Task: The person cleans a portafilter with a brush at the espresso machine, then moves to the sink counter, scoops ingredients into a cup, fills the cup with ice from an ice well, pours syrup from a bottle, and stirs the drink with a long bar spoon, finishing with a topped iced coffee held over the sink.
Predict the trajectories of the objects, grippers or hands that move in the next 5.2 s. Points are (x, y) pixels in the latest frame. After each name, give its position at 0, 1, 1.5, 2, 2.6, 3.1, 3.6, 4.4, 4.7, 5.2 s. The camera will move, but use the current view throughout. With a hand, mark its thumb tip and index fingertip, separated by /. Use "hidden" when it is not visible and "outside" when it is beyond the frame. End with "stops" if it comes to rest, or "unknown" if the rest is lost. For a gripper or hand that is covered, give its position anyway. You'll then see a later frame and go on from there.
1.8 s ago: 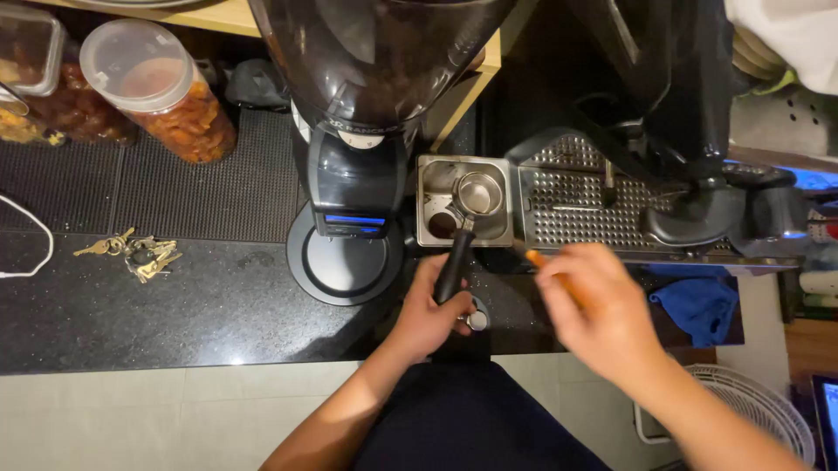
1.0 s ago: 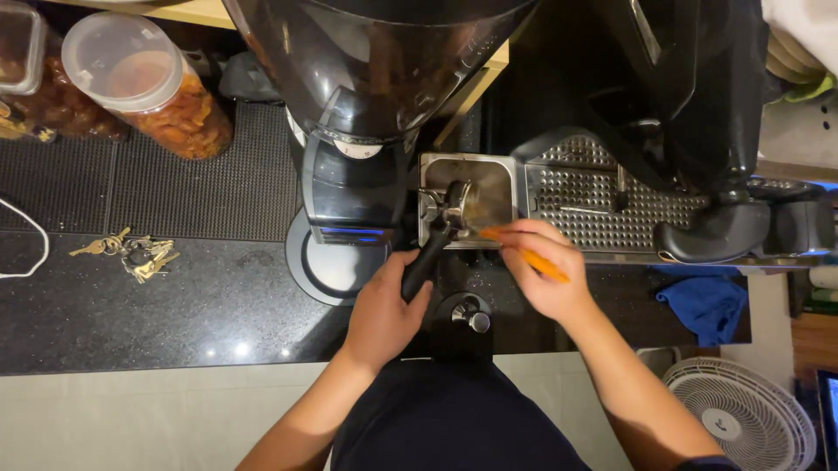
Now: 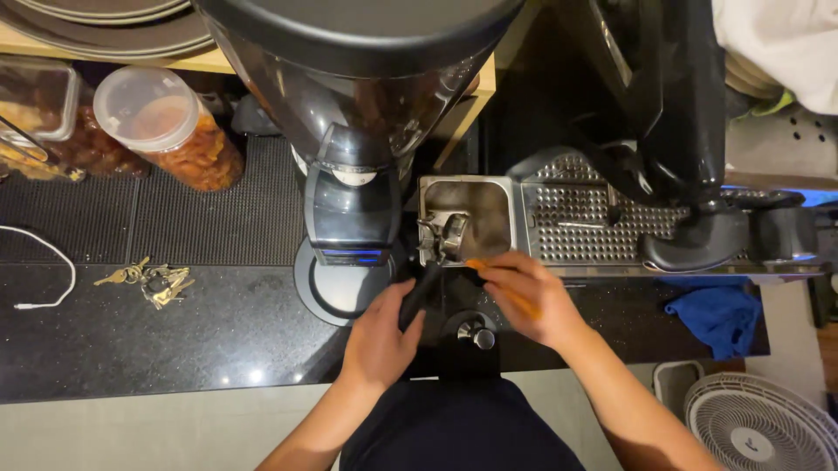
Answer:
portafilter with black handle: (436, 264) (454, 314) (639, 297) (695, 249) (695, 247) (695, 233) (686, 235) (693, 236) (681, 236) (705, 258)
orange-handled brush: (487, 272) (467, 205) stops
left hand: (418, 307)/(410, 275) (444, 373)/(434, 332) (567, 363)/(565, 334) unknown
right hand: (500, 278)/(502, 266) (496, 322)/(479, 323) (627, 315)/(616, 308) (689, 267)/(686, 268) (681, 267)/(676, 262) (671, 251)/(671, 244) (667, 248)/(669, 239) (671, 236)/(672, 232) (661, 238)/(657, 237) (709, 263)/(689, 264)

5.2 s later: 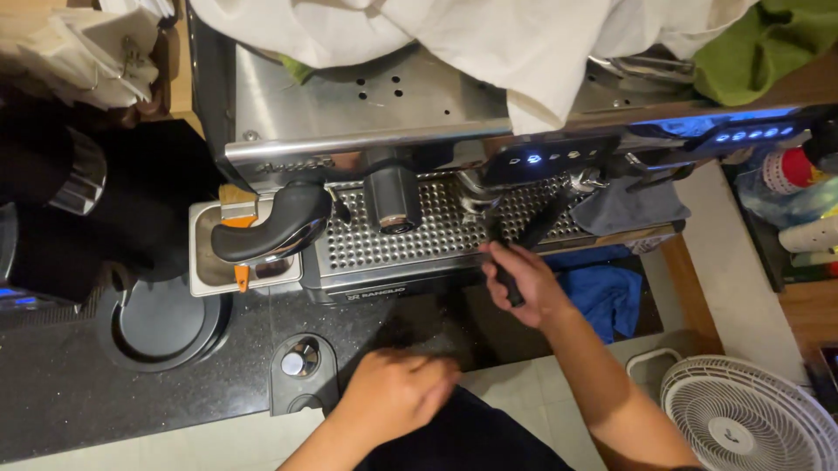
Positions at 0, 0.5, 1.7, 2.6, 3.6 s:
portafilter with black handle: (494, 242) (501, 224) (493, 236) (488, 234) (485, 233)
left hand: (457, 384)/(450, 375) (414, 375)/(408, 372) (472, 342)/(462, 324) (121, 423)/(138, 444) (122, 420)/(140, 443)
right hand: (496, 247)/(483, 251) (497, 255)/(500, 246) (499, 257)/(486, 254) (472, 262)/(477, 264) (483, 241)/(474, 250)

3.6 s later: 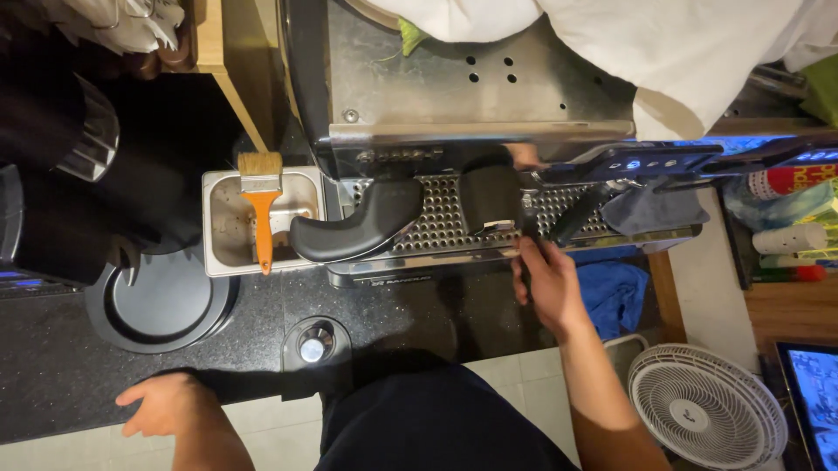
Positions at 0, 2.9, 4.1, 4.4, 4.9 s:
portafilter with black handle: (528, 233) (471, 243) (556, 242) (536, 250) (547, 236)
right hand: (525, 241)/(514, 249) (477, 227)/(481, 219) (554, 253)/(549, 257) (547, 246)/(519, 245) (537, 247)/(550, 237)

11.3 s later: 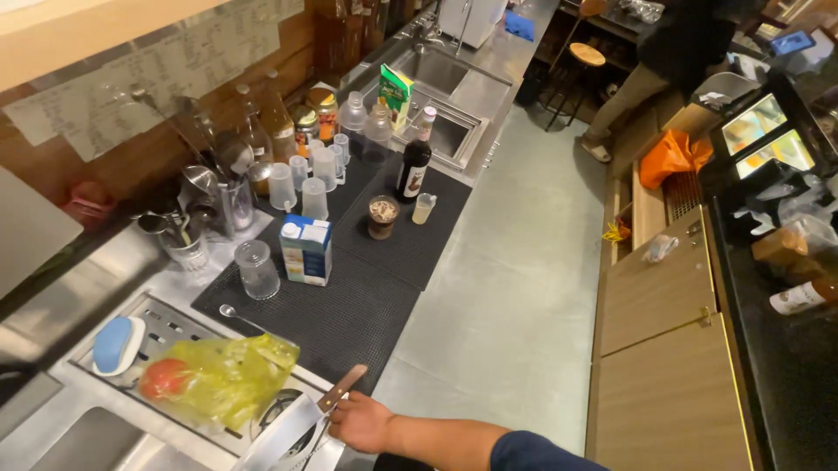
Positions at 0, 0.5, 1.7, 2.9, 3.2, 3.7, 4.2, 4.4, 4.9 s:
long metal bar spoon: hidden (236, 459) outside outside (238, 470) (457, 166) (404, 177) (403, 180) (390, 227)
glass of iced coffee: (382, 217) (382, 217) (382, 217) (382, 217) (382, 217) (382, 217) (379, 216) (380, 218) (372, 276)
right hand: (344, 435)/(339, 432) (273, 449)/(271, 439) outside outside outside (450, 157)/(446, 168) (395, 183)/(395, 183) (393, 185)/(391, 186) (384, 236)/(383, 238)

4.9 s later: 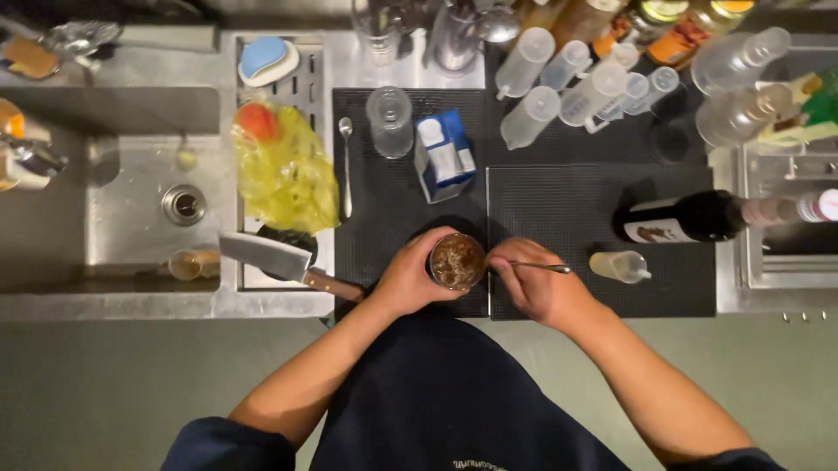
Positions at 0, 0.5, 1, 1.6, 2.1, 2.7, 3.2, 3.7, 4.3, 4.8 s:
long metal bar spoon: (515, 263) (431, 248) (433, 257) (447, 269) (493, 297) (786, 412) outside (795, 255) (746, 258) (744, 263)
glass of iced coffee: (456, 262) (395, 254) (394, 253) (397, 257) (431, 278) (639, 350) (768, 301) (730, 272) (692, 270) (691, 274)
metal ice scoop: hidden hidden hidden hidden hidden (744, 240) (744, 240) (712, 234) (725, 222) (735, 213)
left hand: (464, 289)/(455, 232) (400, 284)/(385, 228) (405, 281)/(386, 228) (411, 287)/(390, 234) (440, 313)/(434, 254) (669, 383)/(674, 319) (810, 328)/(798, 272) (773, 293)/(747, 244) (729, 278)/(696, 240) (728, 284)/(695, 244)
right hand: (493, 263)/(493, 262) (414, 250)/(414, 247) (416, 261)/(415, 256) (417, 273)/(415, 268) (468, 301)/(466, 296) (774, 401)/(776, 385) outside (745, 244)/(732, 240) (705, 168)/(704, 161) (767, 221)/(758, 216)

